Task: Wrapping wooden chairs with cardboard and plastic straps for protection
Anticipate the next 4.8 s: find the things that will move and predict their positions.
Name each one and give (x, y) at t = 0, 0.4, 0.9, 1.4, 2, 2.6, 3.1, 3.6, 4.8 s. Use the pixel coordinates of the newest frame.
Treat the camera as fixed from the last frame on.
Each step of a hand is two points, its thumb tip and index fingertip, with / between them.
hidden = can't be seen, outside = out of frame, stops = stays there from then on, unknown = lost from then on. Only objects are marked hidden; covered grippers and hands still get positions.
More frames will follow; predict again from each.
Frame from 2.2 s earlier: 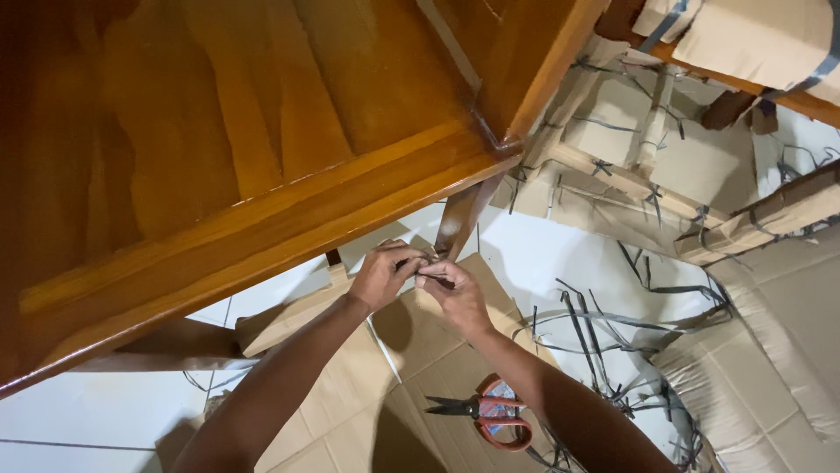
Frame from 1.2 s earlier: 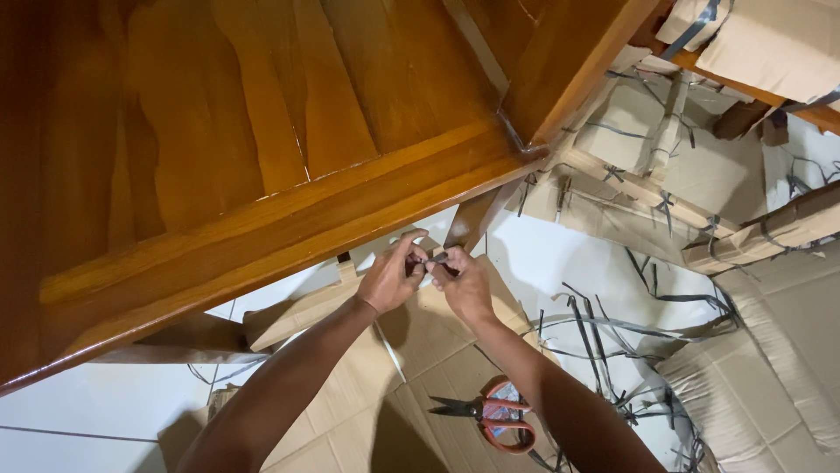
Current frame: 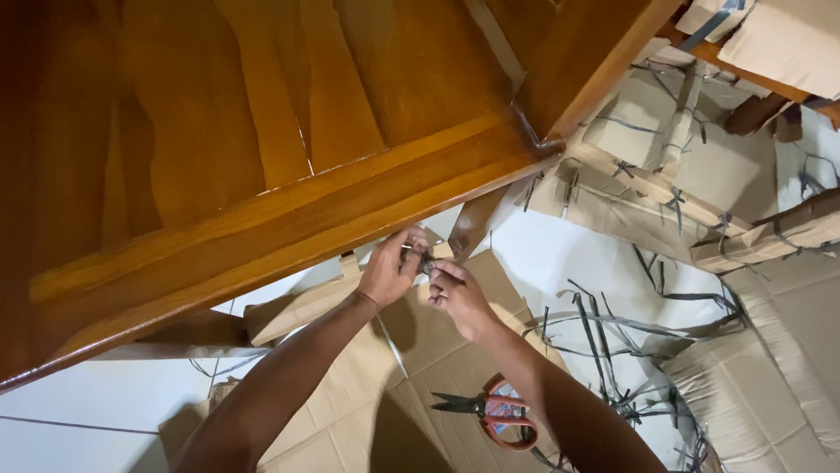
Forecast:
left hand: (416, 250)/(424, 242) (435, 270)/(429, 259) (422, 250)/(415, 251) (428, 249)/(419, 252) (435, 257)/(427, 258) (426, 238)/(421, 245) (427, 239)/(423, 246) (435, 283)/(416, 243) (422, 262)/(421, 261)
right hand: (434, 275)/(428, 268) (437, 270)/(437, 264) (444, 274)/(440, 271) (438, 308)/(431, 267) (437, 286)/(443, 287) (445, 309)/(432, 289) (454, 280)/(449, 276) (439, 285)/(441, 284) (434, 281)/(433, 264)

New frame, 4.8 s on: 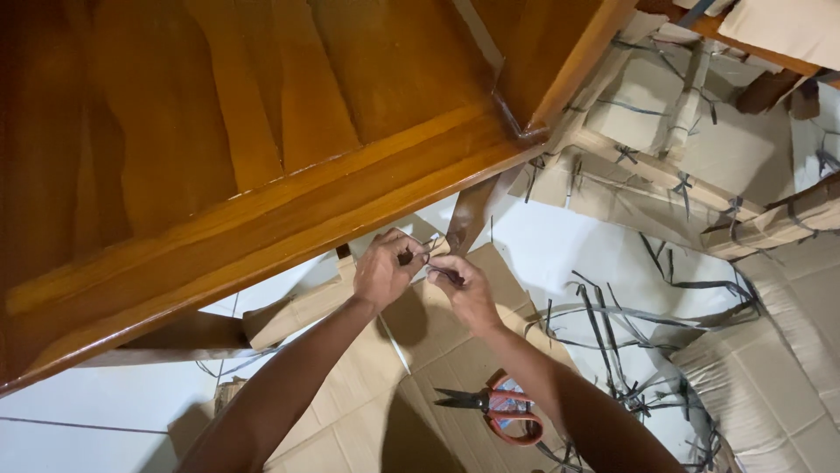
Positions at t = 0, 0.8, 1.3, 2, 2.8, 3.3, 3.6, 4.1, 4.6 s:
right hand: (432, 276)/(430, 260) (433, 263)/(427, 261) (427, 254)/(432, 253) (425, 263)/(422, 260) (432, 265)/(427, 258) (432, 265)/(429, 259) (432, 268)/(429, 261) (440, 273)/(438, 273) (435, 292)/(442, 302)

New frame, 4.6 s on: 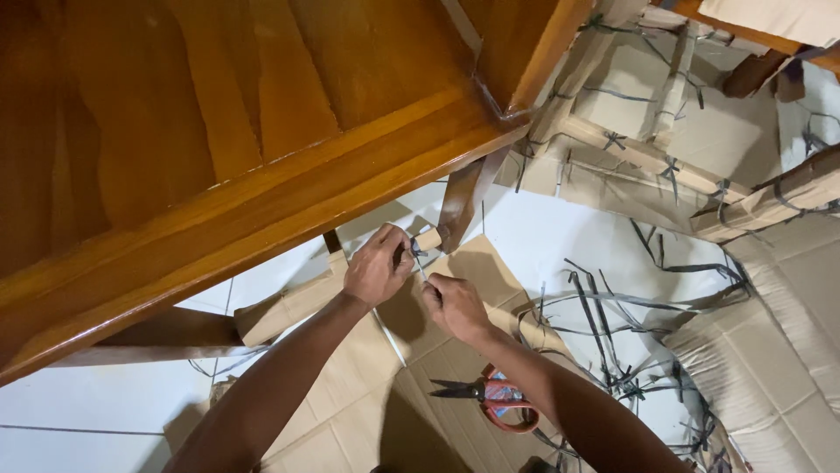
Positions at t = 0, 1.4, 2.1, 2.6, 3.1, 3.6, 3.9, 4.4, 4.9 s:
long dark plastic strap: hidden hidden (549, 320) (563, 348) (597, 361) (564, 351) (651, 339) (747, 424) (771, 404)
left hand: (406, 260)/(403, 252) (416, 252)/(411, 252) (508, 318)/(511, 314) (570, 349)/(574, 342) (607, 375)/(607, 369) (555, 379)/(559, 363) (541, 375)/(547, 359) (542, 381)/(546, 365) (561, 379)/(564, 367)
right hand: (426, 289)/(433, 298) (418, 291)/(424, 301) (592, 323)/(591, 324) (621, 376)/(607, 367) (649, 361)/(649, 356) (628, 397)/(615, 381) (678, 394)/(687, 395) outside (648, 398)/(637, 386)

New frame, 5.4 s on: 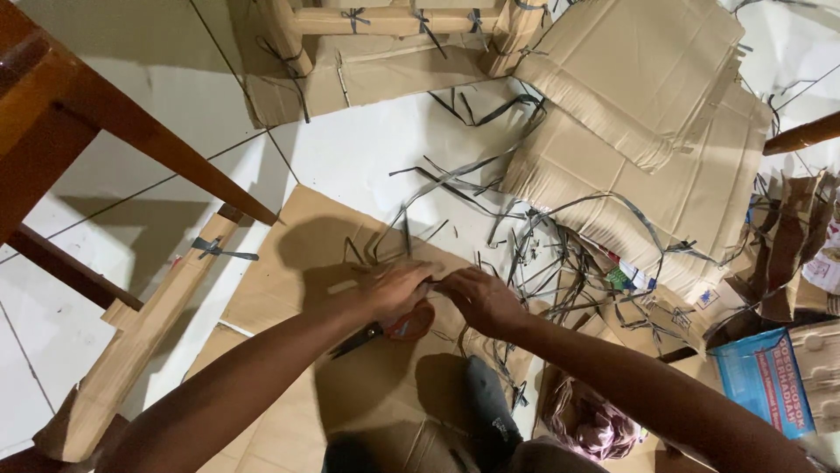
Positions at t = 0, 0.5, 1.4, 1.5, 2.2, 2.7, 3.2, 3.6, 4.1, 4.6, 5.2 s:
short dark plastic strap: (417, 269) (409, 249) (401, 254) (388, 258) (284, 300) (267, 321) (280, 332) (269, 346) (218, 360) (200, 372) (155, 362)
bent dark plastic strap: hidden (435, 231) (437, 214) (431, 215) (412, 234) stops
folded cardboard strip: (144, 335) (144, 335) (144, 335) (144, 335) (144, 335) (144, 335) (152, 317) (141, 324) (139, 321) (135, 326) (132, 328)
left hand: (425, 279)/(442, 267) (407, 259)/(409, 252) (402, 267)/(403, 250) (398, 272)/(399, 257) (285, 312)/(284, 292) (205, 354)/(188, 335) (134, 358)/(85, 328) (95, 351)/(87, 360) (97, 348)/(89, 353) (116, 360)/(70, 344) (125, 361)/(95, 352)
right hand: (447, 290)/(440, 289) (489, 236)/(481, 230) (393, 303)/(391, 287) (382, 308)/(380, 292) (291, 317)/(291, 318) (257, 322)/(266, 316) (272, 330)/(278, 321) (256, 343)/(264, 334) (211, 357)/(217, 350) (181, 366)/(189, 356) (141, 351)/(137, 355)

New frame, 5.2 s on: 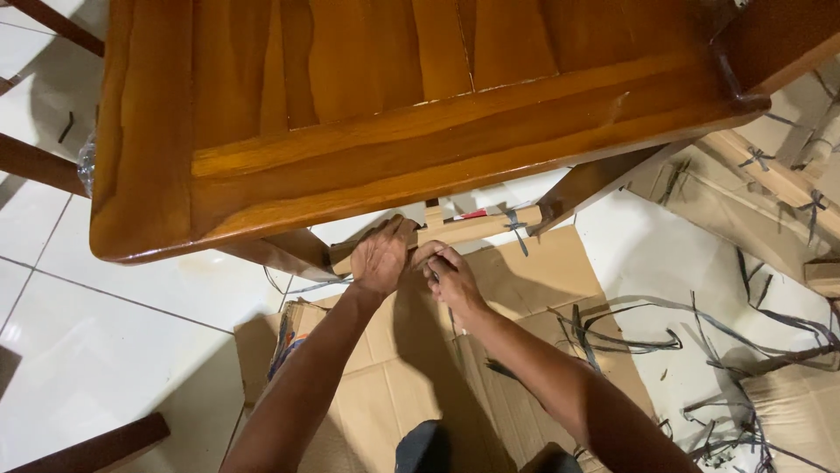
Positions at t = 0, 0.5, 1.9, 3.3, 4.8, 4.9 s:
short dark plastic strap: (433, 272) (423, 263) (424, 238) stops
left hand: (422, 255)/(412, 234) (418, 230)/(401, 233) (418, 223)/(421, 230) (412, 244)/(415, 241) (401, 220)/(398, 235) (407, 218)/(403, 232)
right hand: (432, 258)/(429, 258) (422, 255)/(423, 251) (437, 261)/(432, 268) (431, 238)/(434, 231) (434, 267)/(431, 263) (435, 267)/(429, 262)

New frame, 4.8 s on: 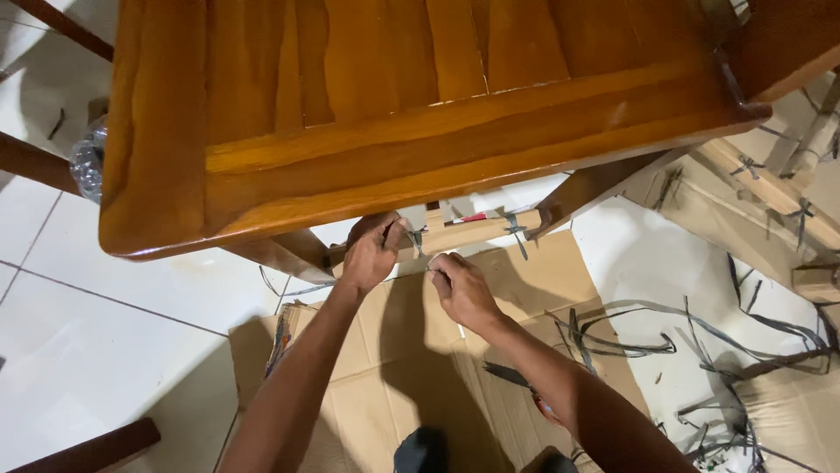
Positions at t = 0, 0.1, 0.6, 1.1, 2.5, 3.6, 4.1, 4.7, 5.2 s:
left hand: (399, 227)/(396, 241) (406, 224)/(402, 239) (416, 225)/(411, 244) (418, 217)/(419, 242) (415, 241)/(415, 216) (413, 255)/(418, 223) (412, 255)/(412, 220) (411, 245)/(418, 242) (418, 247)/(421, 246)
right hand: (432, 273)/(429, 270) (433, 274)/(427, 268) (428, 269)/(422, 271) (434, 272)/(433, 270) (434, 263)/(428, 254) (433, 243)/(427, 236) (428, 249)/(421, 244) stops

